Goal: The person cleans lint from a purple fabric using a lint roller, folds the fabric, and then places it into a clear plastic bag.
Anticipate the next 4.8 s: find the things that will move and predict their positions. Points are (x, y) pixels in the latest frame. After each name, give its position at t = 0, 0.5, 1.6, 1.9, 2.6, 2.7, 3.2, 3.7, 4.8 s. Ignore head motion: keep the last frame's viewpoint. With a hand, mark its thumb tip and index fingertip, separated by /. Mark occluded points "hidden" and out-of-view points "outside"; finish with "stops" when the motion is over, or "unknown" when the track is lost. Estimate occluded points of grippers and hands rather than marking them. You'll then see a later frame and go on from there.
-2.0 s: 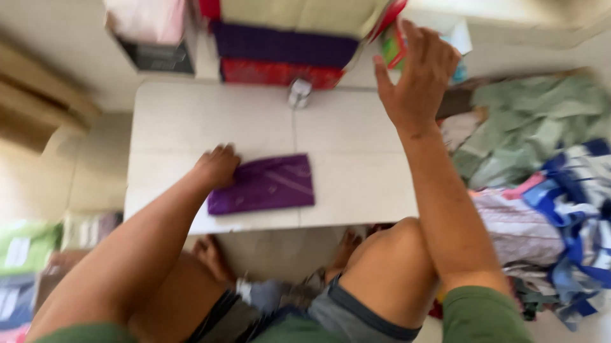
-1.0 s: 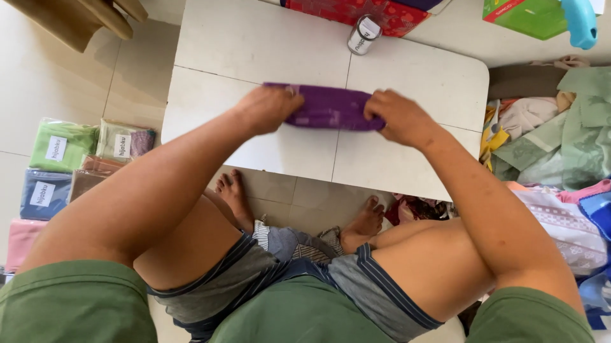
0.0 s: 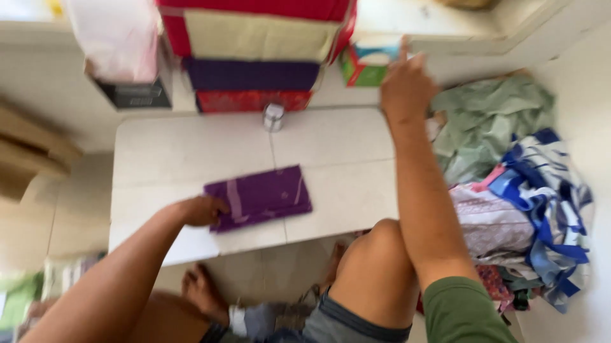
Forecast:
purple patterned fabric: (259, 198) (239, 199) stops
blue-handled lint roller: (384, 52) (280, 172) (228, 190) (207, 195) (244, 188) (262, 185) (306, 173) (229, 208) (304, 170)
left hand: (216, 219)/(225, 221) (210, 232)/(217, 219) (188, 213)/(182, 210) (181, 213)/(177, 210) (206, 219)/(214, 192) (207, 225)/(216, 204) (207, 226)/(213, 217) (198, 223)/(197, 218) (210, 220)/(212, 211)
right hand: (396, 65)/(408, 37) (299, 170)/(285, 164) (245, 186)/(228, 181) (226, 192)/(205, 184) (267, 191)/(251, 181) (284, 188)/(267, 178) (330, 173)/(312, 165) (244, 208)/(229, 199) (323, 172)/(310, 162)

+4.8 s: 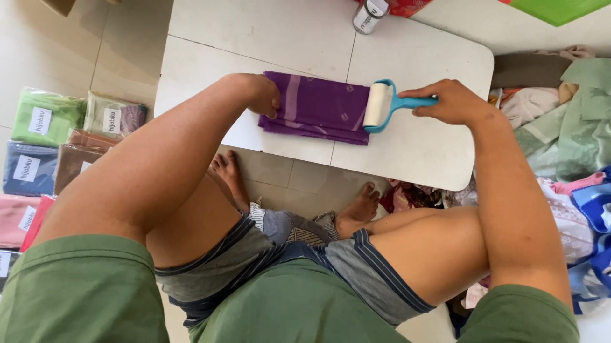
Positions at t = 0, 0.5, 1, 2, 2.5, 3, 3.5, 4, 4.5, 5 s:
purple patterned fabric: (315, 108) (315, 108) (315, 108) (326, 115) (326, 100) (323, 100) (318, 97) (306, 92) (300, 86) (313, 85)
blue-handled lint roller: (391, 104) (324, 88) (315, 78) outside stops
left hand: (270, 116)/(273, 108) (262, 112)/(262, 112) (266, 100)/(266, 94) (283, 113)/(289, 104) (299, 78)/(304, 53) (347, 83)/(335, 60) (338, 72)/(335, 55) (296, 79)/(292, 65) (295, 80)/(297, 76) (312, 90)/(309, 63)
right hand: (415, 115)/(404, 97) (352, 93)/(334, 82) (345, 81)/(324, 71) (571, 2)/outside (369, 99)/(389, 99) (366, 103)/(369, 102) (349, 86)/(353, 77) (314, 87)/(315, 74) (304, 100)/(309, 74) (315, 98)/(319, 69)

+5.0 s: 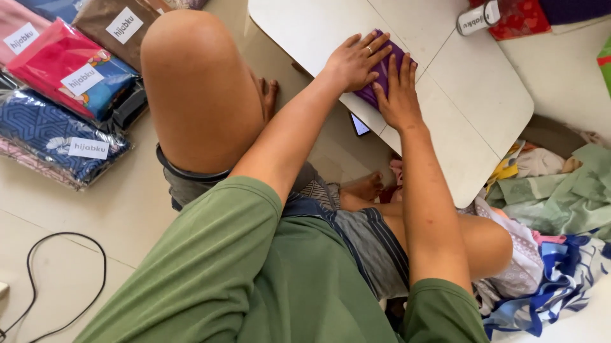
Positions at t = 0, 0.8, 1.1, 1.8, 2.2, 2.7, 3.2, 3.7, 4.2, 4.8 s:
purple patterned fabric: (384, 71) (378, 87) stops
left hand: (376, 73)/(387, 45) (373, 39)/(368, 47) (344, 62)/(349, 60) (339, 71)/(353, 41) (338, 92)/(353, 55) (338, 83)/(360, 53) (345, 100)/(349, 87) (348, 101)/(349, 90) (356, 102)/(357, 88) (353, 124)/(354, 109)
right hand: (376, 84)/(395, 58) (340, 99)/(360, 65) (334, 109)/(357, 54) (339, 86)/(362, 50) (329, 91)/(359, 52) (339, 108)/(365, 52) outside outside outside outside

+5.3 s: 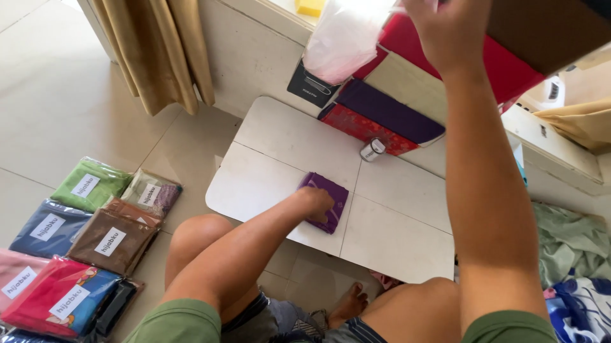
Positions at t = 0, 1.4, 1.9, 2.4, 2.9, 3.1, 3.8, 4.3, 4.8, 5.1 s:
purple patterned fabric: (324, 202) (324, 202) (324, 202) (324, 202) (336, 203) (363, 202) (393, 228) (385, 192) (395, 201) (393, 196)
clear plastic bag: (387, 24) (403, 209) (373, 188) (313, 162) (284, 178) (285, 178) (330, 194) stops
left hand: (323, 220)/(323, 209) (369, 202)/(361, 192) (325, 175)/(333, 172) (288, 164)/(294, 163) (266, 214)/(269, 190) (274, 210)/(272, 184) (370, 215)/(373, 208) (368, 185)/(367, 174) (359, 187)/(374, 168) (373, 217)/(383, 163)
right hand: (409, 6)/(422, 7) (396, 208)/(401, 184) (391, 201)/(414, 162) (328, 208)/(346, 199) (338, 208)/(344, 198) (362, 201)/(367, 192) (439, 192)/(395, 170) (374, 202)/(377, 182) (385, 199)/(392, 185) (383, 208)/(384, 186)

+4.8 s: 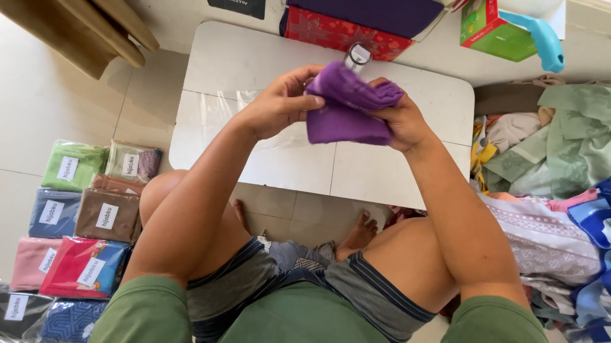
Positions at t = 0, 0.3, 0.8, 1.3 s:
purple patterned fabric: (351, 107) (347, 101) (337, 115) (324, 109)
left hand: (319, 102)/(334, 73) (338, 134)/(336, 62) (344, 122)/(337, 89) (341, 101)/(329, 79)
right hand: (364, 109)/(369, 89) (368, 120)/(366, 93) (382, 134)/(350, 104) (333, 137)/(331, 104)

